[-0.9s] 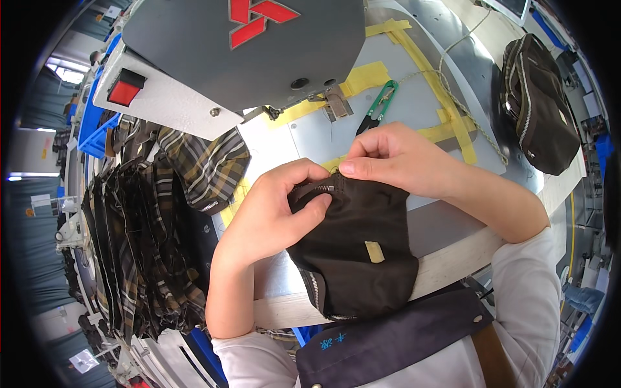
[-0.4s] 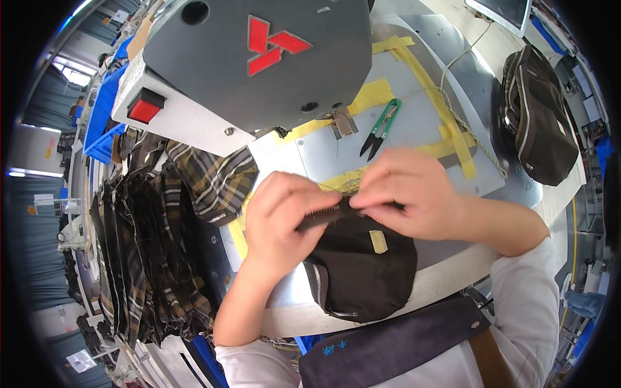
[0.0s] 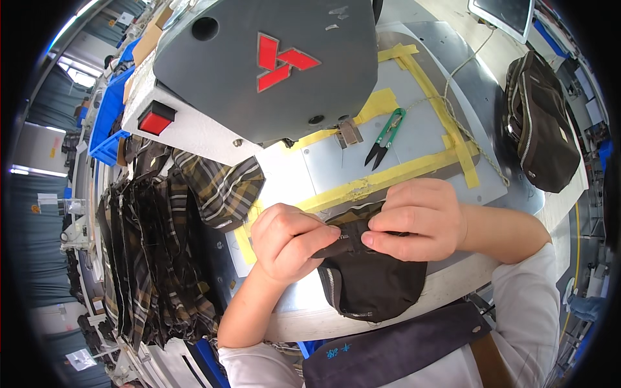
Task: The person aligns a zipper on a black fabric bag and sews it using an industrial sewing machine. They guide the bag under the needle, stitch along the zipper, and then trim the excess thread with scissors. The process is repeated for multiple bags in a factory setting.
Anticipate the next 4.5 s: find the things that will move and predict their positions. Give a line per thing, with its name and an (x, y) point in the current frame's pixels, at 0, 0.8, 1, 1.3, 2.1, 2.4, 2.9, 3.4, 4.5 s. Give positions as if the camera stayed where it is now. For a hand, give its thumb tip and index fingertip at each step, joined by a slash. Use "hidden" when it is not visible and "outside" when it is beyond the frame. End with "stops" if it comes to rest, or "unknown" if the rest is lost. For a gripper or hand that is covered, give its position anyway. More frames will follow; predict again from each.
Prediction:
black zippered bag with plaid lining: (372, 270) (378, 272) (364, 260) (476, 183) (547, 122) stops
black zippered bag with plaid lining: (223, 187) (223, 187) (223, 187) (223, 187) (223, 187) (223, 187) (220, 179) (238, 204) (415, 243)
green thread snips: (386, 137) (386, 137) (386, 137) (386, 137) (386, 137) (392, 147) (458, 112) stops
left hand: (341, 234)/(334, 229) (331, 218)/(339, 205) (314, 203)/(307, 200) (340, 215)/(332, 185) (359, 213)/(364, 203) (286, 202)/(281, 177) (235, 221)/(234, 209) (256, 259)/(258, 238) (348, 185)/(349, 178)
right hand: (376, 238)/(375, 237) (373, 233)/(367, 231) (387, 224)/(381, 197) (522, 151)/(516, 139) (465, 150)/(455, 129) (403, 151)/(384, 141) (436, 158)/(426, 141) (386, 233)/(370, 219) (390, 225)/(385, 176)

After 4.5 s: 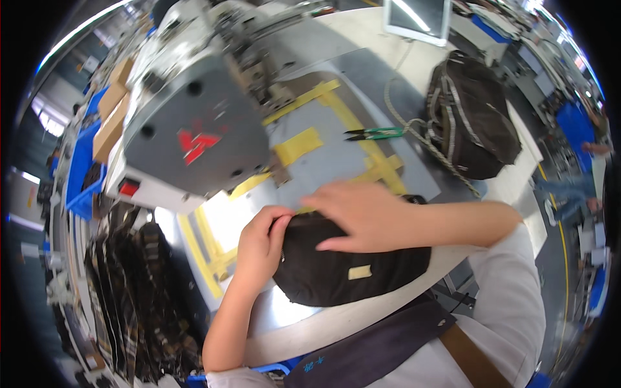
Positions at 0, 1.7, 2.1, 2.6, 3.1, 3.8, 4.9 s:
black zippered bag with plaid lining: (347, 257) (312, 274) (298, 275) (299, 275) (314, 272) (319, 272) (302, 273)
right hand: (325, 246)/(314, 205) (301, 213)/(303, 206) (296, 216)/(292, 210) (298, 223)/(299, 217) (292, 217)/(295, 208) (290, 216)/(293, 208) (310, 215)/(301, 204)

